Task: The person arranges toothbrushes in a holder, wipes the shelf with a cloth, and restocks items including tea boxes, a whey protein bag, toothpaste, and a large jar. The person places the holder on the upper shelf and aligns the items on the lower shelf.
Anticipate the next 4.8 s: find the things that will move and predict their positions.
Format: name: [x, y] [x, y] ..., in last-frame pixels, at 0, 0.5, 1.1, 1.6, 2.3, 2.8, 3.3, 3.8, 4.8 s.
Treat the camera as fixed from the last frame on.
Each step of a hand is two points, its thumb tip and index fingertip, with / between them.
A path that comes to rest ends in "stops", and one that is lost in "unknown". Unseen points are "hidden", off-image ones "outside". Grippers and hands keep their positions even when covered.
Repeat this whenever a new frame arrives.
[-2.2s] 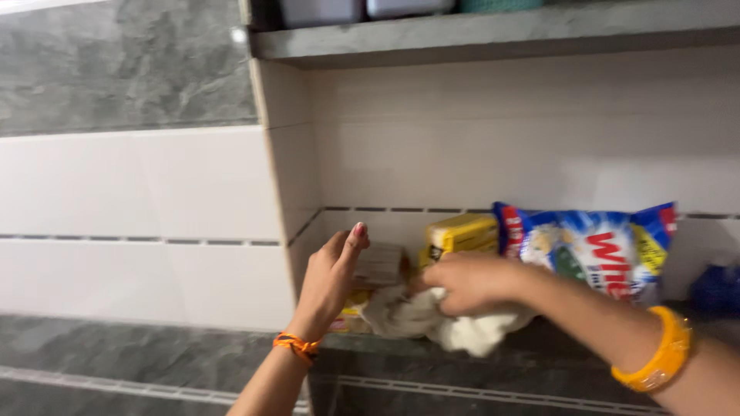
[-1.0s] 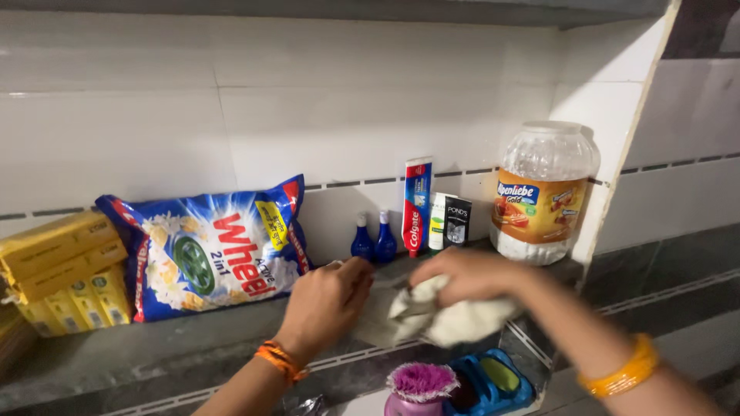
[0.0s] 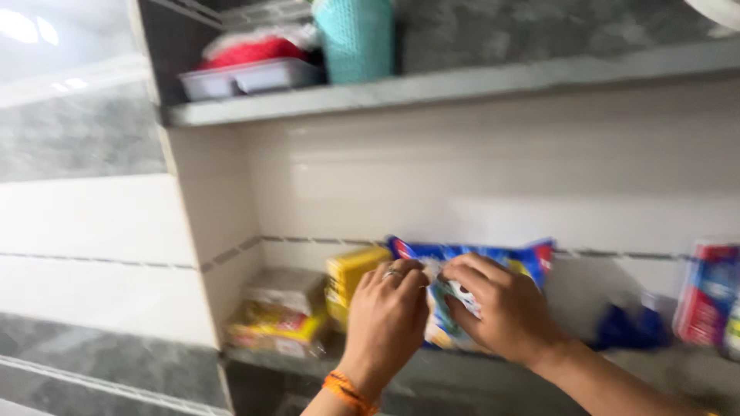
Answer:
stack of yellow boxes: [350, 281] [350, 281] [349, 302] [346, 296] [349, 286] [348, 296] [359, 299] [340, 282] [273, 247]
left hand: [420, 291]/[423, 279] [314, 279]/[304, 253] [338, 294]/[349, 253] [327, 287]/[331, 249] [297, 305]/[292, 274] [325, 305]/[321, 263] [340, 319]/[334, 271] [315, 298]/[318, 243] [238, 248]/[224, 210]
right hand: [446, 299]/[444, 276] [378, 294]/[359, 235] [368, 295]/[360, 254] [355, 292]/[351, 247] [306, 317]/[314, 297] [371, 327]/[385, 301] [375, 321]/[397, 281] [353, 298]/[377, 240] [294, 261]/[320, 224]

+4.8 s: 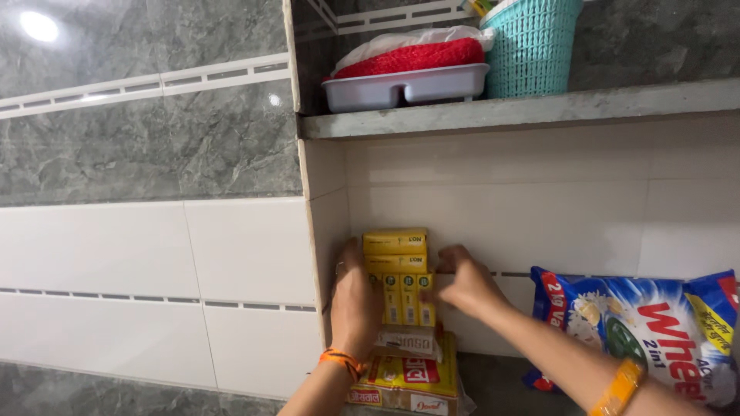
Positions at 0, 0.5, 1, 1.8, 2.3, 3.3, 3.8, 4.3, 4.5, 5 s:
blue Wheel detergent bag: [636, 337] [636, 337] [636, 337] [636, 337] [636, 337] [571, 332] [559, 332] stops
left hand: [370, 281]/[353, 236] [379, 264]/[392, 235] [391, 258]/[388, 239] [457, 284]/[455, 247] outside/[687, 341] [565, 384]/[586, 325] [564, 390]/[539, 302] [564, 387]/[523, 299] [564, 384]/[524, 299] [556, 367]/[532, 297]
right hand: [419, 293]/[439, 250] [420, 313]/[429, 290] [414, 301]/[425, 276] [476, 327]/[490, 287] [718, 389]/outside [624, 387]/[633, 346] [613, 394]/[621, 344] [600, 392]/[586, 353] [601, 390]/[585, 348] [602, 361]/[612, 310]

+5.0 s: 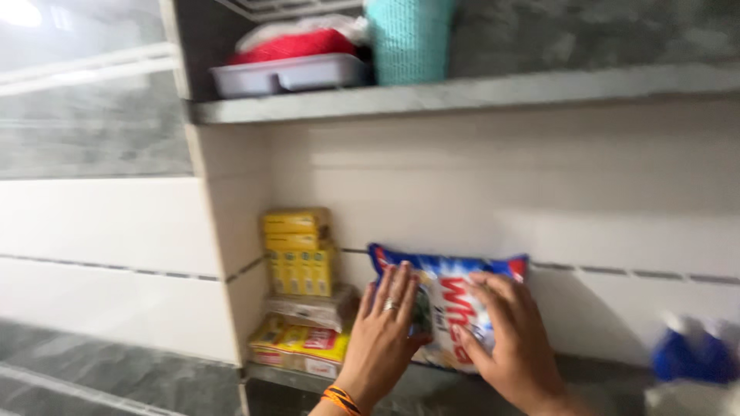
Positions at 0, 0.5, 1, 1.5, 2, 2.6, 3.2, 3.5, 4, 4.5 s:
stack of yellow boxes: [298, 252] [298, 252] [315, 252] [324, 262] [327, 256] [299, 251] stops
left hand: [430, 336]/[413, 273] [251, 238]/[252, 207] [295, 243]/[291, 190] [300, 243]/[301, 210] [299, 241]/[295, 206] [291, 314]/[292, 277] [286, 332]/[288, 316] [287, 334]/[288, 318] [292, 340]/[292, 332] [288, 353]/[282, 334]
right hand: [464, 332]/[472, 287] [355, 248]/[351, 219] [322, 244]/[340, 202] [328, 265]/[353, 226] [340, 281]/[360, 259] [320, 328]/[328, 292] [307, 333]/[304, 319] [301, 331]/[301, 318] [295, 336]/[299, 325] [300, 355]/[295, 340]

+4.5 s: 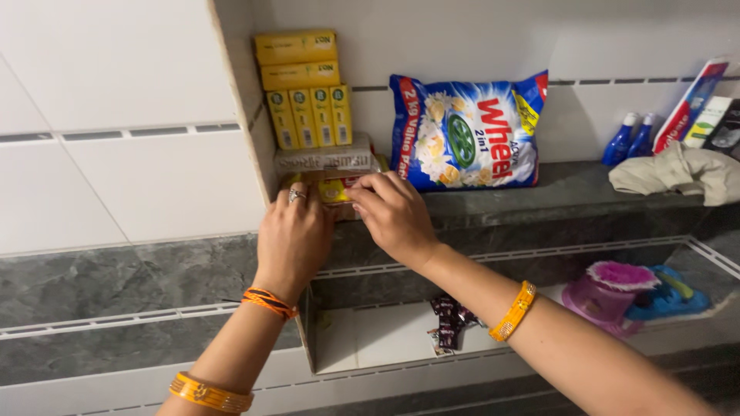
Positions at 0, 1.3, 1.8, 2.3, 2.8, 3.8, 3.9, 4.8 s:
blue Wheel detergent bag: [467, 133] [467, 133] [467, 133] [471, 144] [463, 143] [491, 144] [482, 144] [460, 146]
left hand: [330, 211]/[314, 194] [380, 202]/[376, 164] [443, 159]/[448, 121] [482, 164]/[485, 123] [551, 148]/[553, 96] [427, 80]/[422, 49] [405, 90]/[398, 71] [392, 106]/[374, 97]
right hand: [355, 207]/[349, 191] [400, 209]/[398, 191] [514, 162]/[548, 129] [517, 171]/[514, 151] [521, 141]/[507, 146] [534, 101]/[542, 86] [506, 89]/[505, 80] [442, 92]/[436, 89]

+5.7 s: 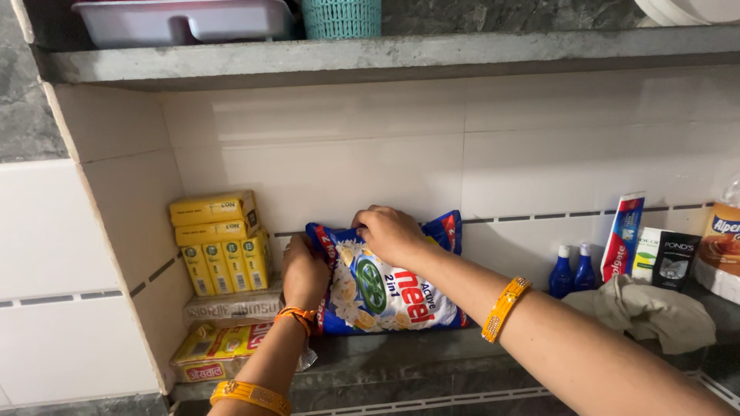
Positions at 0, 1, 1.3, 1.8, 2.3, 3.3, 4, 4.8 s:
blue Wheel detergent bag: [387, 275] [389, 274] [391, 278] [385, 273] [382, 272] [384, 272] [377, 271] [372, 269]
left hand: [317, 252]/[309, 244] [323, 251]/[312, 249] [324, 249]/[311, 251] [323, 247]/[313, 249] [314, 244]/[306, 246] [352, 224]/[362, 206] [336, 233]/[343, 224] [387, 227]/[387, 221]
right hand: [360, 229]/[357, 227] [360, 229]/[355, 223] [434, 212]/[434, 196] [458, 228]/[454, 231] [456, 228]/[451, 227] [462, 212]/[462, 200] [459, 215]/[456, 210] [457, 216]/[456, 211]

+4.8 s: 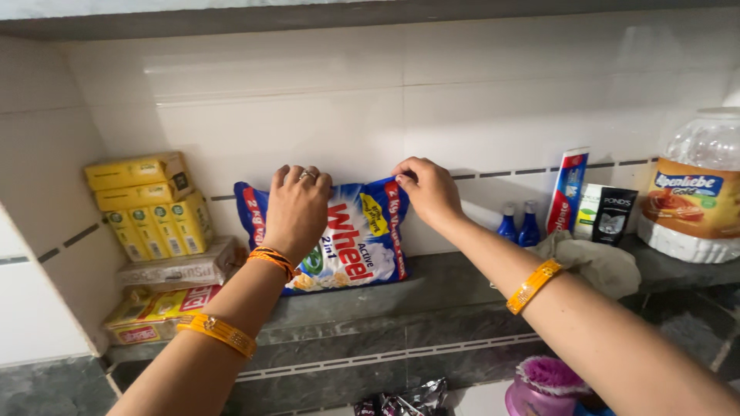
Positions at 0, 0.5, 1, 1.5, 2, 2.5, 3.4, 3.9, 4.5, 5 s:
off-white cloth: [590, 265] [590, 265] [590, 265] [543, 266] [495, 266] [442, 303] [462, 293] [459, 274] [459, 274] [468, 323]
left hand: [322, 190]/[323, 184] [315, 187]/[316, 186] [394, 186]/[395, 176] [483, 256]/[489, 247] [441, 232]/[449, 221] [378, 263]/[388, 250] [415, 224]/[420, 213] [561, 225]/[561, 221] [584, 241]/[580, 231] [447, 242]/[443, 242]
right hand: [399, 179]/[399, 174] [400, 172]/[401, 170] [471, 181]/[467, 171] [559, 297]/[531, 245] [474, 265]/[459, 239] [453, 289]/[423, 268] [468, 282]/[451, 254] [564, 274]/[558, 262] [613, 263]/[624, 241] [454, 311]/[446, 251]

